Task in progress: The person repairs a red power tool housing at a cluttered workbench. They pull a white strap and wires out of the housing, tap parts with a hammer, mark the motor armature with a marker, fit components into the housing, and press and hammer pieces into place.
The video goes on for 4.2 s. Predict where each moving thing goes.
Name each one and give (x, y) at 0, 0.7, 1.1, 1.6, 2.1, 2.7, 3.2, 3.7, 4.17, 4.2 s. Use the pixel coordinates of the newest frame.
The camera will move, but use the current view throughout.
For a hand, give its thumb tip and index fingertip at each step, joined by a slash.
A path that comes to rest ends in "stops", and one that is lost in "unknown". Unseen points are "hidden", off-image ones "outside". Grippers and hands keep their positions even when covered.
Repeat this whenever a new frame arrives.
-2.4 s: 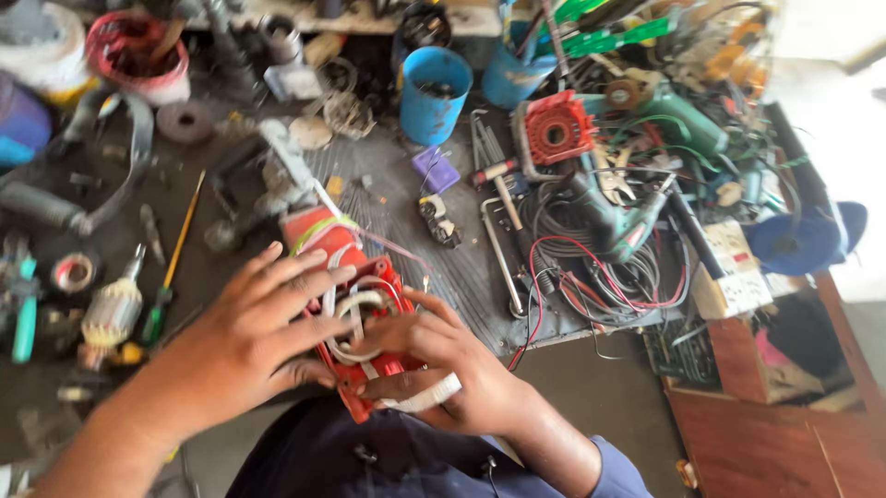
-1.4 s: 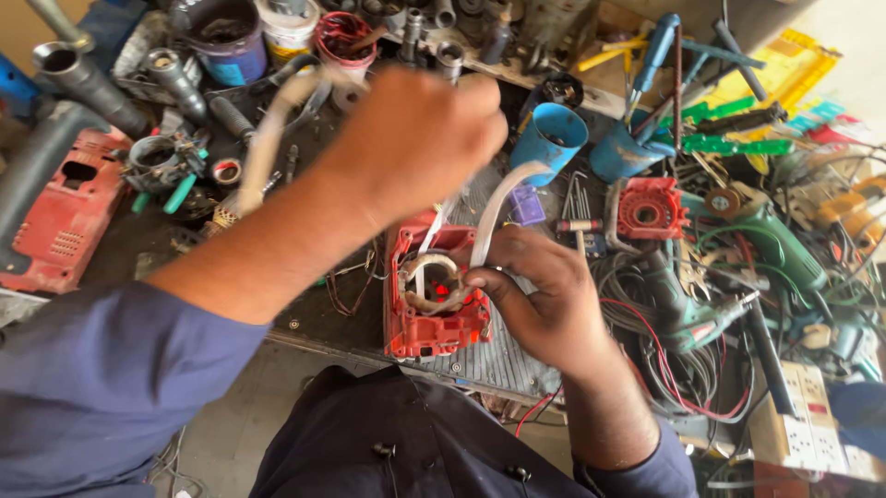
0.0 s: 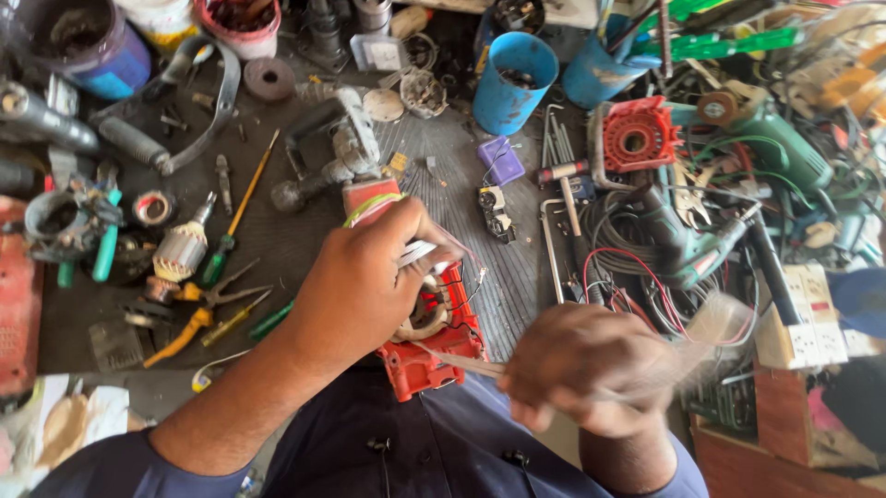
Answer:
red power tool housing: (408, 284) (408, 284) (401, 269) (395, 260) (393, 262) (387, 239) (390, 239) (383, 223) (430, 321) (430, 321)
white strap: (457, 360) (484, 207) (345, 287) (400, 306) (375, 315) (421, 338) (453, 370) (524, 287) (401, 201) (396, 194)
motor stator with taped coils: (422, 315) (422, 315) (422, 304) (408, 297) (407, 295) (407, 285) (408, 278) hidden hidden hidden
left hand: (444, 257)/(428, 241) (457, 270)/(454, 229) (405, 305)/(408, 296) (399, 401)/(407, 390) (381, 350)/(381, 312) (441, 321)/(442, 292) (453, 372)/(470, 348) (475, 287)/(494, 241) (441, 320)/(443, 308) (439, 327)/(443, 318)
right hand: (580, 399)/(574, 396) (451, 233)/(455, 210) (432, 278)/(412, 243) (414, 297)/(388, 276) (439, 277)/(419, 260) (445, 325)/(415, 283) (441, 261)/(403, 242) (417, 268)/(412, 256) (437, 207)/(437, 212) (438, 203)/(439, 208)

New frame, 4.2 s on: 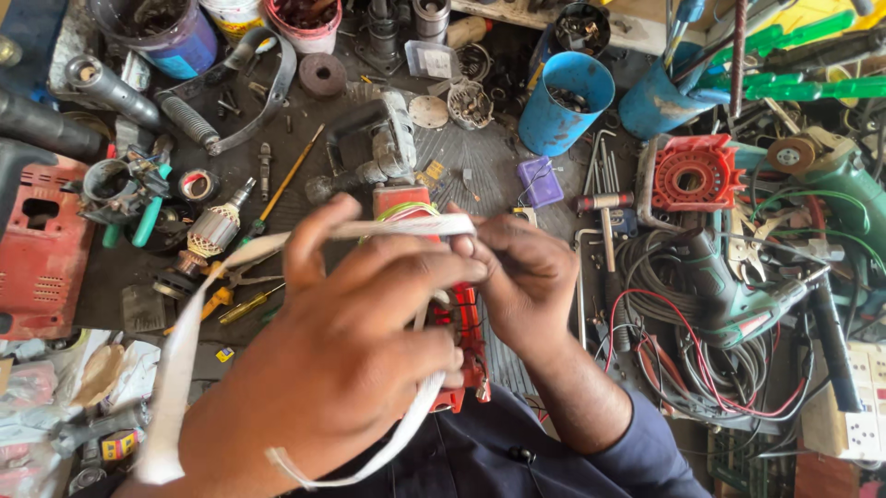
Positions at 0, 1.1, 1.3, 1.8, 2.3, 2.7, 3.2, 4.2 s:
white strap: (415, 228) (358, 129) (457, 289) (422, 298) (419, 236) (565, 204) (411, 252) (396, 306)
hammer with dark handle: (832, 339) (832, 339) (832, 339) (832, 339) (832, 339) (832, 339) (832, 339) (829, 304)
left hand: (433, 378)/(439, 370) (472, 323)/(491, 296) (444, 273)/(436, 256) (429, 260)/(487, 243) (352, 212)/(369, 148) (221, 298)/(235, 274) (388, 356)/(410, 320) (385, 297)/(396, 293)
right hand: (460, 240)/(460, 245) (444, 289)/(427, 286) (453, 289)/(426, 296) (426, 342)/(402, 340) (472, 294)/(455, 329) (536, 260)/(512, 297) (322, 357)/(363, 311) (821, 331)/(854, 325)

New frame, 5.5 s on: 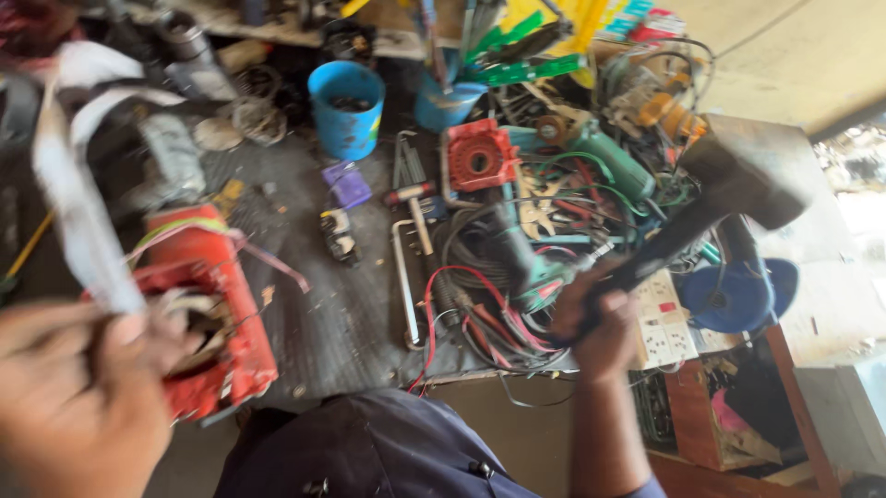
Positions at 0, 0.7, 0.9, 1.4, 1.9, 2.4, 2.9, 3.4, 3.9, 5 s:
red power tool housing: (201, 297) (201, 297) (201, 297) (215, 301) (190, 294) (195, 285) (181, 279) (180, 283) (176, 280) (132, 270)
white strap: (90, 242) (160, 251) (171, 291) (307, 260) (214, 213) (148, 178) (121, 185) (104, 207) (89, 205) outside
hammer with dark handle: (685, 228) outside outside outside outside outside hidden hidden outside outside
motor stator with taped coils: (187, 329) (190, 330) (191, 330) (193, 330) (161, 327) (155, 313) (137, 306) (136, 310) (131, 307) (57, 303)
left hand: (123, 333)/(121, 323) (75, 371)/(145, 343) (59, 402)/(125, 357) outside/(12, 341) outside outside outside outside outside outside
right hand: (614, 290)/(582, 292) (3, 408)/(103, 250) (56, 350)/(80, 307) (256, 309)/(230, 303) (164, 278)/(166, 306) (142, 237)/(142, 281) (107, 257)/(120, 309) (86, 280)/(111, 328) (63, 270)/(91, 319) outside

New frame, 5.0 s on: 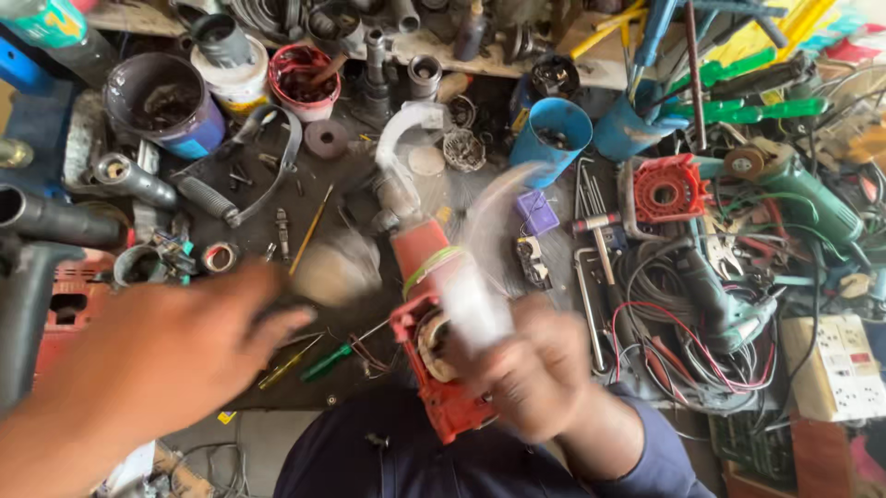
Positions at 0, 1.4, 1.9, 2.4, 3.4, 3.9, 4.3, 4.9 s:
red power tool housing: (436, 304) (433, 372) (432, 327) (444, 330) (436, 315) (442, 315) (452, 315) (406, 347)
white strap: (471, 290) (443, 278) (500, 306) (594, 301) (381, 355) (569, 267) (526, 278) (602, 285)
hammer with dark handle: (318, 279) (380, 432) (308, 404) (367, 422) (353, 431) (241, 367) (325, 396) (296, 379)
motor stator with taped coils: (443, 346) (432, 379) (441, 362) (460, 356) (458, 352) (457, 349) (466, 354) (424, 382)
left hand: (267, 337)/(245, 302) (375, 468)/(365, 405) (286, 460)/(275, 402) (338, 472)/(329, 421) (334, 459)/(322, 414) (273, 421)/(257, 384) (327, 419)/(318, 389) (301, 421)/(295, 387)
right hand: (480, 385)/(472, 392) (489, 355)/(462, 365) (523, 365)/(497, 376) (578, 363)/(539, 366) (431, 394)/(415, 390) (552, 324)/(502, 335) (543, 312)/(517, 323) (589, 335)/(534, 350)

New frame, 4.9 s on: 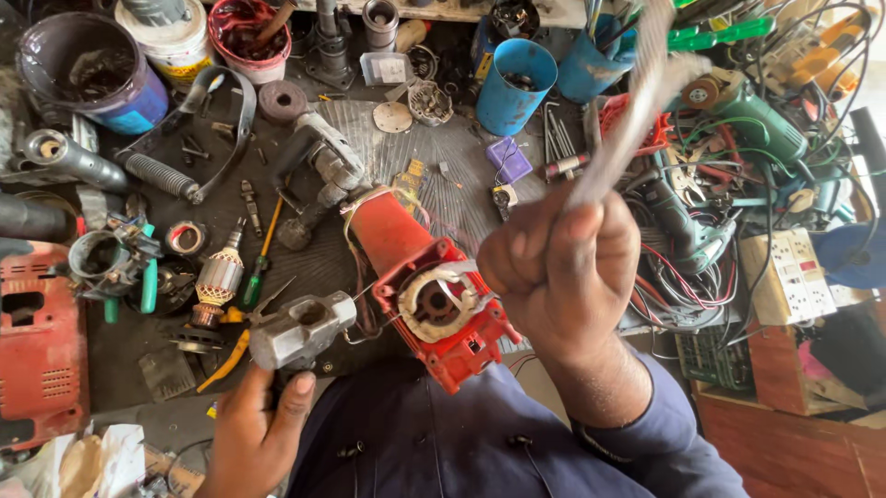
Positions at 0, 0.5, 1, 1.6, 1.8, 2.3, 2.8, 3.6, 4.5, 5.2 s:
red power tool housing: (415, 270) (412, 280) (424, 285) (472, 296) (443, 279) (436, 284) (439, 280) (439, 284) (452, 303) (438, 276)
white strap: (598, 180) (599, 239) (592, 304) (425, 293) (468, 277) (480, 265) (471, 267) (476, 289) (543, 211) (610, 232)
hammer with dark handle: (295, 342) (319, 335) (429, 264) (447, 233) (456, 240) (470, 227) (456, 223) (463, 259) (481, 214) (352, 240)
motor stator with taped coils: (438, 300) (447, 302) (472, 318) (468, 314) (468, 313) (466, 311) (456, 298) (457, 309) (462, 295) (460, 302)
left hand: (307, 379)/(295, 350) (322, 372)/(316, 343) (500, 345)/(458, 275) (493, 272)/(462, 244) (500, 274)/(449, 257) (493, 271)/(451, 241) (456, 269)/(438, 211) (438, 283)/(451, 230) (486, 247)/(458, 207) (360, 271)/(340, 253)
right hand: (592, 226)/(537, 257) (579, 278)/(537, 284) (504, 323)/(480, 294) (498, 316)/(464, 251) (501, 304)/(471, 253) (491, 326)/(482, 279) (501, 331)/(505, 312) (481, 336)/(487, 313) (468, 251)/(464, 232) (526, 281)/(515, 292)

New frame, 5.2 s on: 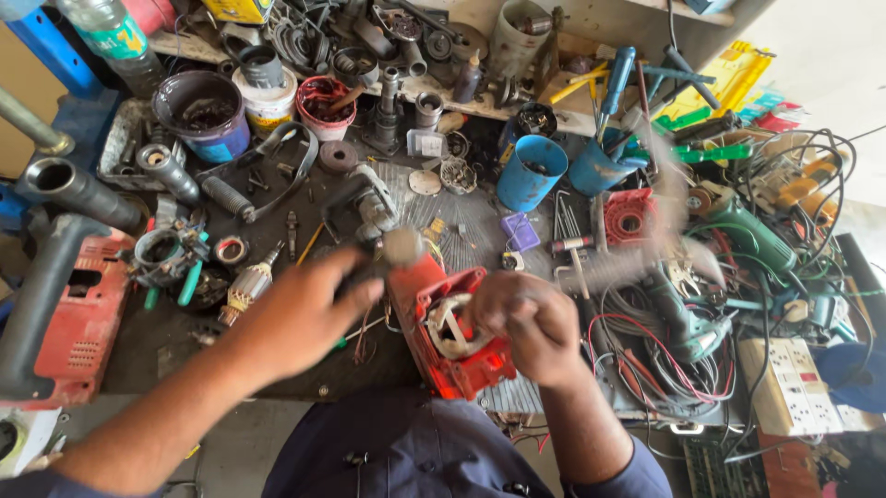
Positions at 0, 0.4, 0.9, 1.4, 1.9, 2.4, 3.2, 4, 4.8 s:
red power tool housing: (443, 307) (443, 292) (435, 281) (431, 297) (437, 295) (444, 308) stops
white strap: (588, 277) (590, 268) (606, 243) (591, 259) (592, 255) (737, 335) (723, 329) (734, 383) (456, 448)
hammer with dark handle: (377, 263) (387, 285) (348, 256) (375, 218) (360, 188) (377, 212) (342, 309) (318, 358) (318, 358)
motor stator with taped coils: (458, 325) (462, 303) (456, 280) (448, 289) (463, 285) (560, 379) (606, 345) (545, 455) outside
left hand: (378, 288)/(364, 274) (369, 311)/(361, 278) (329, 297)/(321, 261) (352, 263)/(329, 231) (388, 237)/(398, 192) (375, 257)/(335, 228) (322, 345)/(319, 322) outside/(550, 374) outside/(407, 457)
right hand: (516, 308)/(507, 321) (605, 298)/(549, 328) (634, 263)/(560, 316) (632, 266)/(562, 325) (648, 277)/(569, 330) outside outside outside (438, 438)/(423, 435)

